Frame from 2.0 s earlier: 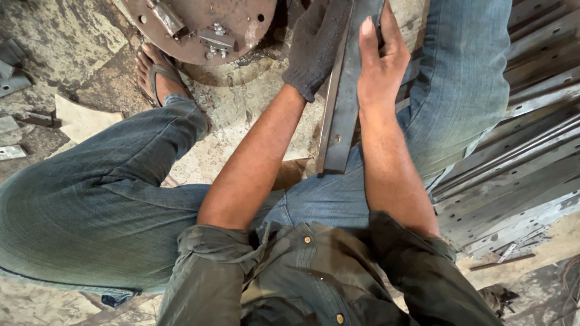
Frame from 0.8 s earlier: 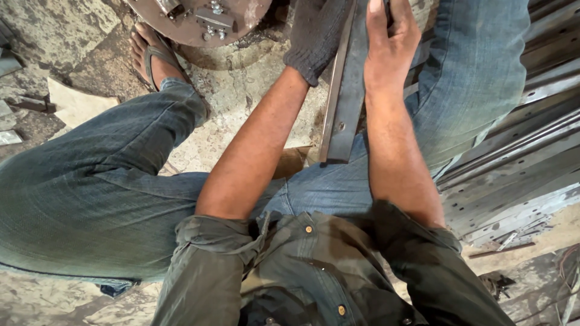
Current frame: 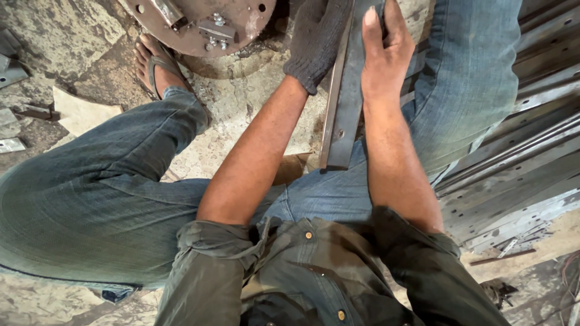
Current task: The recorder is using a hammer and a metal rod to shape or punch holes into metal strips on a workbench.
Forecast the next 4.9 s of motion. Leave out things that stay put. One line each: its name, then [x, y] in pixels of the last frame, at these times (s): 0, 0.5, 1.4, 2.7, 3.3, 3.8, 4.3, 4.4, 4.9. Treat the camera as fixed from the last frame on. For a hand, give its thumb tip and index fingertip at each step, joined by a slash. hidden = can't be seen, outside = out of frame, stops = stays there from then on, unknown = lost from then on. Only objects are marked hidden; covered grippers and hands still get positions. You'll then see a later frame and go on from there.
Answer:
flat steel strip with holes: [355, 56] [354, 57] [355, 61] [363, 58] [360, 53] [328, 59] [241, 27] [235, 30] [222, 42]
narrow straight metal bar: [339, 65] [337, 66] [340, 69] [287, 65] [300, 64] [300, 91] stops
blue-headed hammer with steel handle: hidden hidden hidden hidden hidden [371, 19] [375, 10] [378, 14] [400, 5]
left hand: outside/[346, 1] outside [345, 13]/[337, 19] [290, 39]/[280, 44] [305, 66]/[299, 68] [303, 16]/[298, 14] [239, 50]/[235, 51] [237, 52]/[234, 47] [222, 71]/[217, 70]
right hand: [370, 16]/outside [366, 18]/outside [371, 16]/[368, 29] [391, 20]/outside [385, 20]/outside [328, 37]/[317, 37] [354, 25]/[370, 17] [357, 22]/[386, 5] [384, 22]/[400, 10]

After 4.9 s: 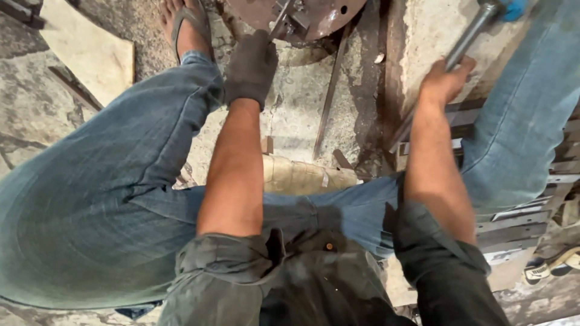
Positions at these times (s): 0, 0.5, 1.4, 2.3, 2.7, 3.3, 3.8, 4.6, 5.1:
flat steel strip with holes: [286, 9] [283, 14] [298, 2] [299, 1] [287, 3] outside outside [360, 13] [415, 40]
narrow straight metal bar: [332, 89] [332, 89] [332, 89] [332, 89] [332, 89] [332, 89] [332, 89] [332, 89] [310, 71]
blue-headed hammer with steel handle: [460, 50] [402, 37] [413, 25] [361, 25] [510, 4] [382, 34] [360, 32] [463, 60] [463, 60]
left hand: [271, 43]/[266, 39] [276, 41]/[265, 33] [277, 40]/[262, 45] [280, 40]/[265, 43] [276, 37]/[262, 41] [277, 35]/[264, 40] [280, 30]/[266, 37] [347, 45]/[355, 73] [326, 74]/[303, 67]
right hand: [440, 59]/[460, 56] [389, 48]/[390, 64] [390, 47]/[386, 51] [357, 41]/[369, 51] [466, 33]/[457, 6] [364, 54]/[374, 53] [355, 53]/[367, 64] [365, 40]/[364, 38] [415, 56]/[403, 68]

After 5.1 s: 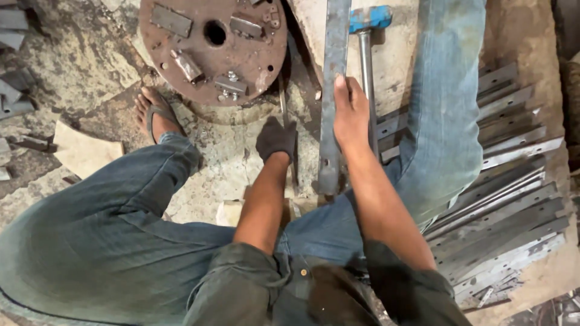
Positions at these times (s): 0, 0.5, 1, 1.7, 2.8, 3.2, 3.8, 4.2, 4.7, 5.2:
flat steel strip with holes: [334, 72] [346, 74] [348, 72] [352, 69] [353, 69] [353, 68] [354, 68] [386, 74] [351, 69] [349, 72]
narrow straight metal bar: [287, 127] [298, 107] [326, 83] [335, 75] [336, 79] [337, 79] [338, 79] [334, 77] stops
left hand: [294, 122]/[276, 123] [302, 125]/[293, 120] [326, 56]/[331, 39] [337, 58]/[338, 47] [337, 56]/[341, 49] [341, 60]/[345, 48] [341, 58]/[342, 46] [334, 49]/[337, 42] stops
right hand: [338, 82]/[338, 94] [345, 94]/[343, 93] [347, 88]/[345, 87] [350, 84]/[349, 82] [351, 83]/[350, 89] [353, 82]/[351, 83] [353, 80]/[351, 82] [406, 81]/[370, 81] [347, 86]/[362, 61] [345, 87]/[361, 62]

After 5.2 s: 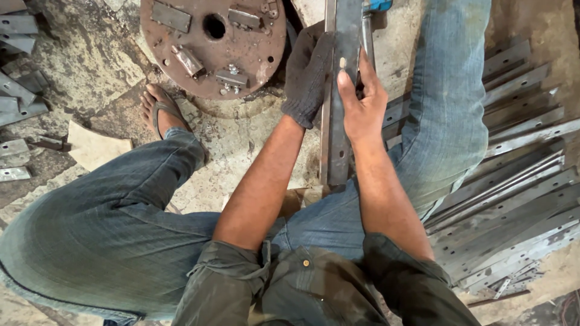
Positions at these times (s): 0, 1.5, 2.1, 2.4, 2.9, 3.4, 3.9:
flat steel strip with holes: [345, 59] [345, 59] [356, 69] [364, 70] [350, 69] [344, 67] [352, 70]
narrow straight metal bar: [328, 65] [329, 65] [329, 74] [327, 77] [332, 74] [338, 71] [344, 74]
left hand: [327, 38]/[332, 27] [328, 44]/[332, 32] [329, 39]/[339, 27] [326, 39]/[336, 26] [333, 42]/[340, 30] [337, 44]/[345, 35] [343, 41]/[348, 28]
right hand: [341, 75]/[358, 48] [340, 73]/[356, 47] [366, 70]/[345, 49] [374, 69]/[345, 47] [348, 75]/[349, 54] [351, 75]/[347, 56] [361, 78]/[345, 71]

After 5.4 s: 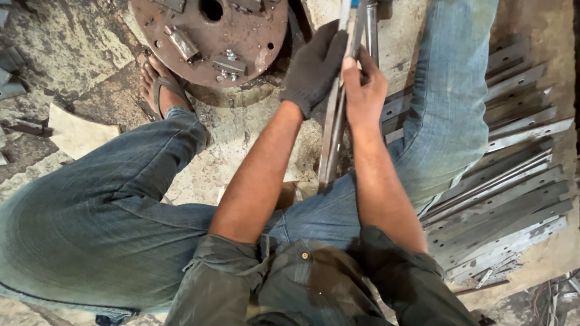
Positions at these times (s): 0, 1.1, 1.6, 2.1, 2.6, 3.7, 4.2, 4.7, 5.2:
flat steel strip with holes: [349, 63] [302, 47] [319, 24] [323, 35] [324, 43] [366, 4] [329, 26] [327, 36] [332, 37]
narrow straight metal bar: [338, 72] [298, 102] stops
blue-headed hammer with steel handle: [372, 47] [367, 54] [377, 34] [384, 28] [362, 21] [368, 31] [381, 39] [348, 54] [363, 35]
left hand: [342, 35]/[342, 23] [294, 80]/[296, 90] [310, 43]/[307, 50] [310, 72]/[310, 91] [306, 91]/[305, 106] [354, 1]/[373, 34] [318, 52]/[318, 69] [321, 52]/[316, 69] [313, 98]/[311, 98]
right hand: [348, 62]/[357, 46] [356, 71]/[377, 64] [361, 49]/[354, 66] [374, 46]/[360, 72] [362, 26]/[353, 58] [359, 52]/[352, 59] [375, 60]/[361, 83] [344, 73]/[338, 96] [355, 50]/[348, 78]

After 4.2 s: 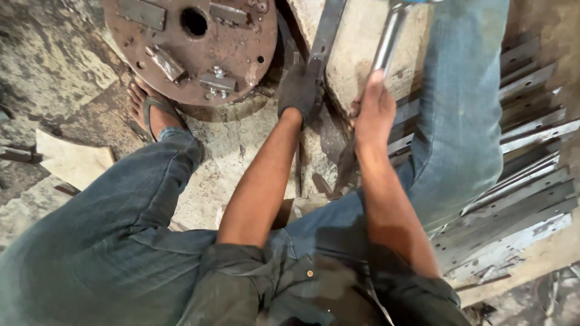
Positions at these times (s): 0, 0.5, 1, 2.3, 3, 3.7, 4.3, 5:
flat steel strip with holes: [326, 32] [324, 42] [329, 41] [332, 48] [332, 63] [352, 24] [404, 17] [407, 12]
blue-headed hammer with steel handle: [384, 53] [349, 66] [364, 45] [368, 51] [383, 35] [384, 57] [360, 97] [355, 113]
left hand: [316, 60]/[316, 77] [319, 61]/[314, 76] [311, 107]/[308, 104] [308, 91]/[315, 101] [303, 143]/[301, 151] [333, 80]/[334, 86] [396, 49]/[405, 56] [391, 45]/[406, 37]
right hand: [379, 74]/[363, 97] [344, 87]/[338, 108] [356, 63]/[349, 88] [364, 58]/[355, 88] [380, 39]/[366, 66] [383, 55]/[366, 84] [364, 66]/[358, 55] [362, 63]/[362, 49]

